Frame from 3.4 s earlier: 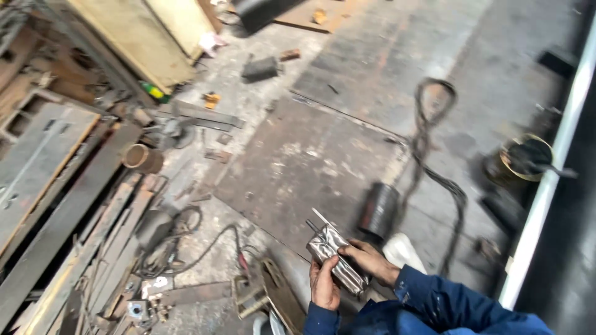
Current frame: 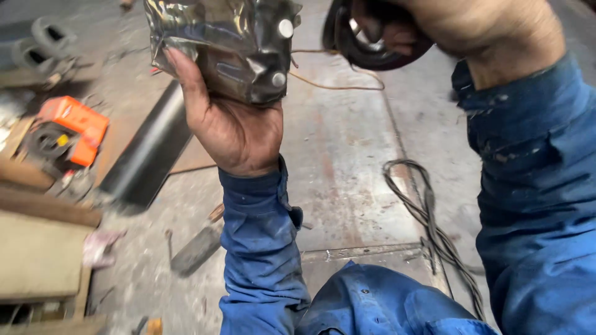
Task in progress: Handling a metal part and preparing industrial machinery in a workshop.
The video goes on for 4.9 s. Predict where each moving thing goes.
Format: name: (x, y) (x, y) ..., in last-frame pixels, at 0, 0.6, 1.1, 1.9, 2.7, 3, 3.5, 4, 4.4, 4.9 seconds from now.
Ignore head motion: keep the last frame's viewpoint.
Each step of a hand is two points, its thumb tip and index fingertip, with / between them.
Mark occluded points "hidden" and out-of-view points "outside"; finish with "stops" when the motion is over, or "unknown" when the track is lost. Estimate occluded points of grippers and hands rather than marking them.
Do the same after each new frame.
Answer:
plastic-wrapped remote control box with wire loop: (223, 47) outside (4, 140) (264, 136) outside outside outside hidden hidden hidden
dark red metal crane hook: hidden (113, 170) (135, 150) (355, 85) (172, 216) hidden hidden hidden hidden hidden
left hand: (171, 61)/(189, 29) outside outside (238, 143)/(253, 123) unknown
right hand: outside/(376, 15) (113, 82)/(141, 101) (166, 47)/(185, 81) (358, 50)/(345, 59) (334, 70)/(360, 31) (400, 277)/(436, 228) unknown

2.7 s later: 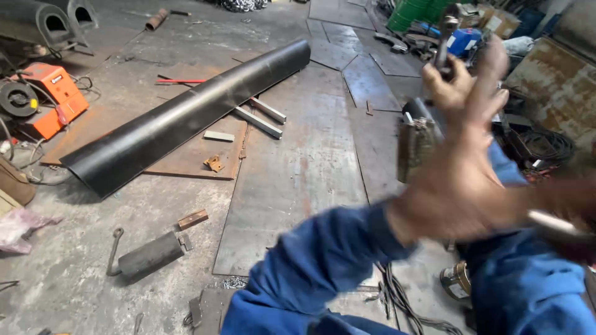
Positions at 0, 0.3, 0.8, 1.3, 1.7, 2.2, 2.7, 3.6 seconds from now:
dark red metal crane hook: (447, 45) (463, 59) (463, 59) hidden hidden hidden hidden hidden
left hand: (561, 217)/(486, 64) (283, 37)/outside (289, 177)/(281, 168) outside outside outside outside outside
right hand: (427, 68)/(441, 57) (426, 214)/(446, 190) unknown

